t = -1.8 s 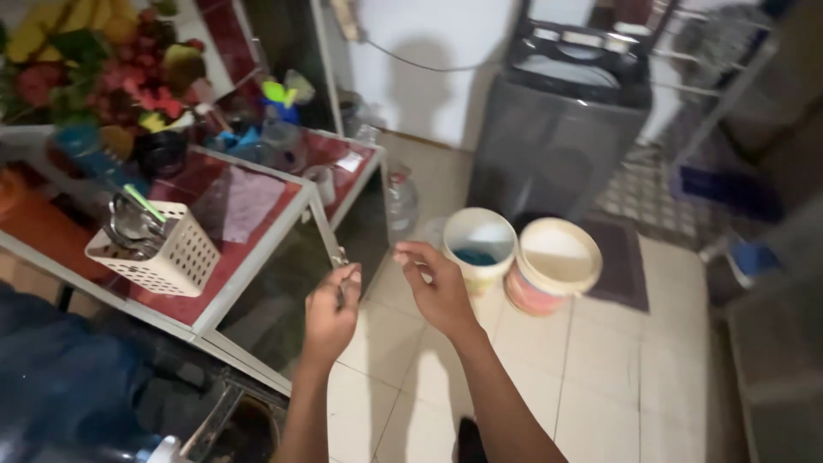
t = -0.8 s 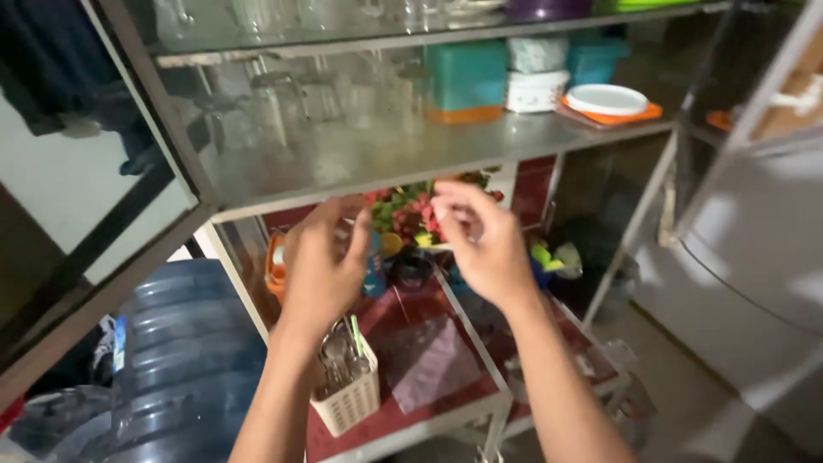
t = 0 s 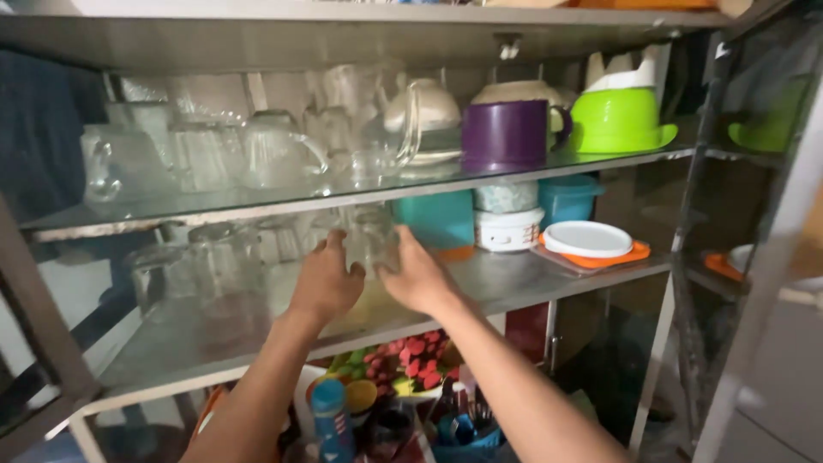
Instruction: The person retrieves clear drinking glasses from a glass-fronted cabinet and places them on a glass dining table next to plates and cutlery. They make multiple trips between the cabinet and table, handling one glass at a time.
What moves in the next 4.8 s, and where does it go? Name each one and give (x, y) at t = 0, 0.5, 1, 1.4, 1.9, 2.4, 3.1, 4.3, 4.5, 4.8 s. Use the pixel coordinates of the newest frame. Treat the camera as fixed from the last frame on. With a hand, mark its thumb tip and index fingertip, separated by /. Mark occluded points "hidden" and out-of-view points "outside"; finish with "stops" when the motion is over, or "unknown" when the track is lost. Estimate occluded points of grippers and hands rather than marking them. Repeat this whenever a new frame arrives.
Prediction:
clear glass mug: (374, 239) (374, 239) (379, 222) (381, 224) (377, 256) (356, 385) hidden hidden hidden hidden
left hand: (356, 267)/(344, 239) (356, 275)/(350, 240) (358, 273)/(359, 238) (351, 268)/(355, 232) (311, 270)/(324, 256) outside/(276, 381) unknown
right hand: (378, 272)/(396, 231) (375, 251)/(391, 221) (368, 245)/(392, 219) (358, 244)/(384, 217) (364, 264)/(395, 220) (392, 337)/(357, 360) unknown

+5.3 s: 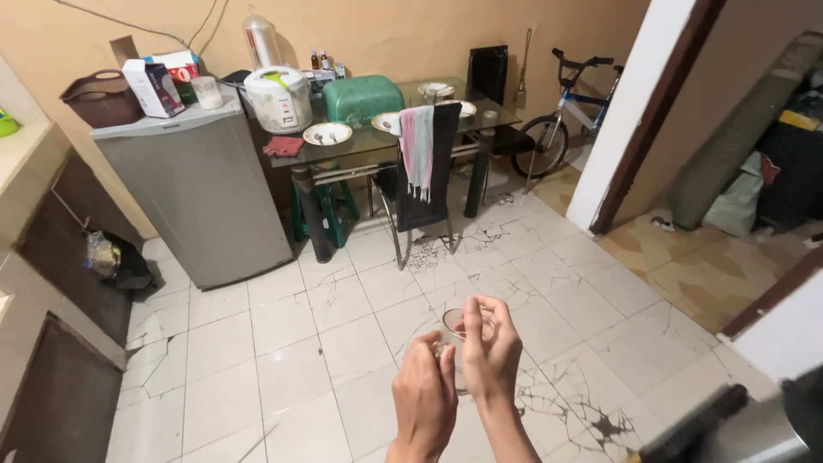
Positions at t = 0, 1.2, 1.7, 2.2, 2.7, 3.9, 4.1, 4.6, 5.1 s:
clear glass mug: (458, 350) (430, 163) (438, 125) (458, 95) (454, 80) (423, 76) (419, 79) (416, 83) (410, 86)
left hand: (449, 349)/(439, 352) (412, 156)/(419, 163) (423, 117)/(427, 123) (444, 88)/(447, 91) (444, 72)/(444, 81) (417, 75)/(416, 85) (413, 80)/(413, 91) (411, 79)/(413, 91) (405, 78)/(403, 93)
right hand: (467, 305)/(466, 301) (438, 148)/(436, 149) (437, 132)/(443, 125) (460, 100)/(461, 92) (449, 89)/(456, 79) (427, 81)/(424, 70) (423, 82)/(420, 74) (419, 86)/(415, 79) (419, 81)/(419, 83)

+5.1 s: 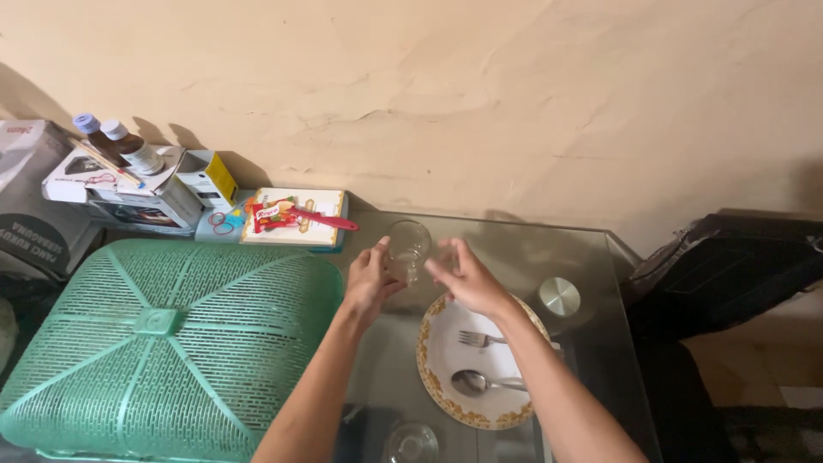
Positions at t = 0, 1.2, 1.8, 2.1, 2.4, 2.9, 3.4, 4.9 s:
left hand: (385, 236)/(387, 251) (399, 242)/(395, 241) (396, 245)/(392, 245) (395, 246)/(390, 247) (395, 244)/(388, 244) (392, 248)/(391, 247) (381, 264)/(381, 266) outside
right hand: (430, 263)/(442, 244) (432, 235)/(436, 259) (426, 237)/(431, 261) (423, 238)/(429, 261) (421, 239)/(427, 262) (420, 238)/(425, 262) (421, 240)/(432, 247) outside

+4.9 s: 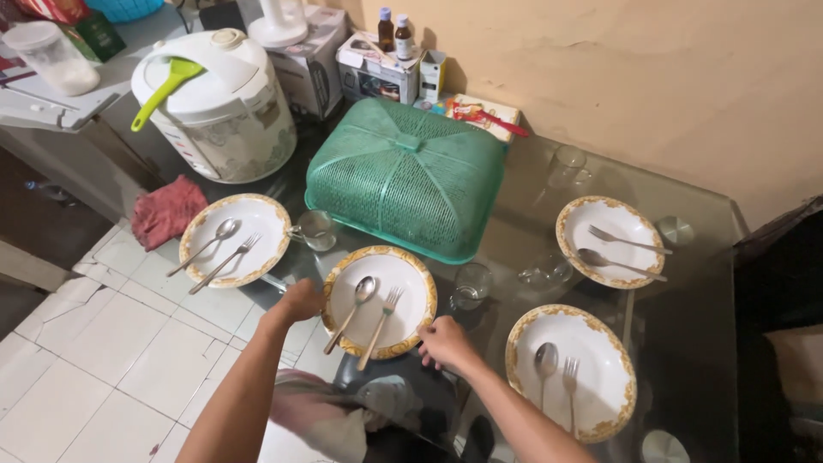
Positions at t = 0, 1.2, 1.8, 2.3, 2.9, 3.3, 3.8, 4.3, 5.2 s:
white gold-rimmed plate: (570, 372) (570, 372) (570, 372) (570, 372) (561, 360) (562, 351) (543, 350) (536, 350) (549, 347)
clear glass mug: (550, 269) hidden (547, 259) stops
left hand: (325, 298)/(314, 299) (390, 260)/(384, 245) (484, 301)/(462, 266) (476, 303)/(460, 267) (517, 320)/(505, 316) (518, 336)/(506, 331) (490, 337)/(485, 339) (485, 362)/(482, 358) (541, 426)/(546, 440)
right hand: (422, 331)/(424, 342) (512, 282)/(522, 277) (541, 277)/(560, 242) (542, 272)/(546, 227) (615, 321)/(622, 306) (634, 361)/(632, 350) (612, 355)/(609, 340) (592, 333)/(586, 318) (583, 424)/(584, 440)

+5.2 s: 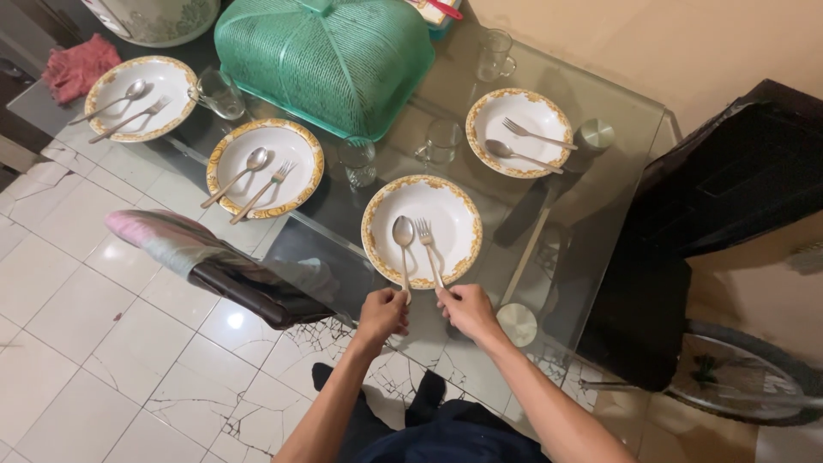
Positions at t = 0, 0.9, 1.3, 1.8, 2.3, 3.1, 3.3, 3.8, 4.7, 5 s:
red cloth: (81, 68) (81, 68) (81, 68) (81, 68) (81, 68) (81, 68) (81, 68) (116, 60) (101, 155) (210, 135)
metal spoon: (404, 252) (404, 253) (410, 230) stops
metal fork: (430, 251) (442, 253) (446, 230) stops
left hand: (406, 293)/(409, 307) (402, 292)/(405, 306) (379, 279)/(384, 296) (389, 244)/(380, 205) (85, 154)/(122, 153) (7, 153)/(6, 131) (37, 128)/(43, 119) (123, 101)/(125, 87) (50, 188)/(70, 187) (104, 193)/(114, 196)
right hand: (439, 294)/(439, 309) (449, 292)/(446, 304) (484, 274)/(476, 302) (377, 239)/(370, 240) (31, 266)/(45, 245) (2, 186)/(13, 160) (17, 165)/(28, 150) outside/(4, 114) (113, 169)/(150, 170) (206, 161)/(224, 138)

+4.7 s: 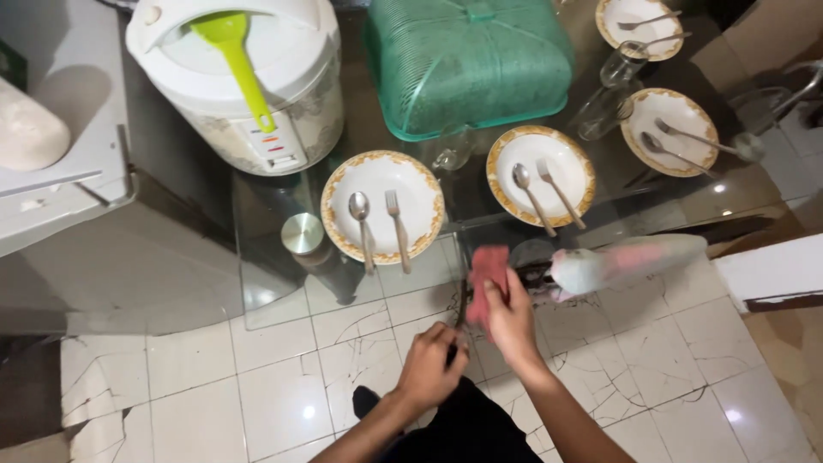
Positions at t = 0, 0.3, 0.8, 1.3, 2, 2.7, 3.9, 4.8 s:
red cloth: (487, 280) (468, 208) (466, 240) (333, 286) (263, 198) (254, 236) (269, 280) (261, 277)
left hand: (463, 350)/(462, 337) (463, 324)/(466, 320) (436, 332)/(439, 332) (314, 352)/(319, 352) (245, 282)/(248, 279) (202, 275)/(208, 270) (328, 275)/(322, 258) (306, 238)/(319, 238)
right hand: (489, 287)/(495, 266) (462, 237)/(457, 208) (450, 270)/(450, 240) (314, 310)/(313, 284) (253, 226)/(258, 211) (261, 273)/(249, 255) (416, 275)/(410, 258) (460, 225)/(440, 225)

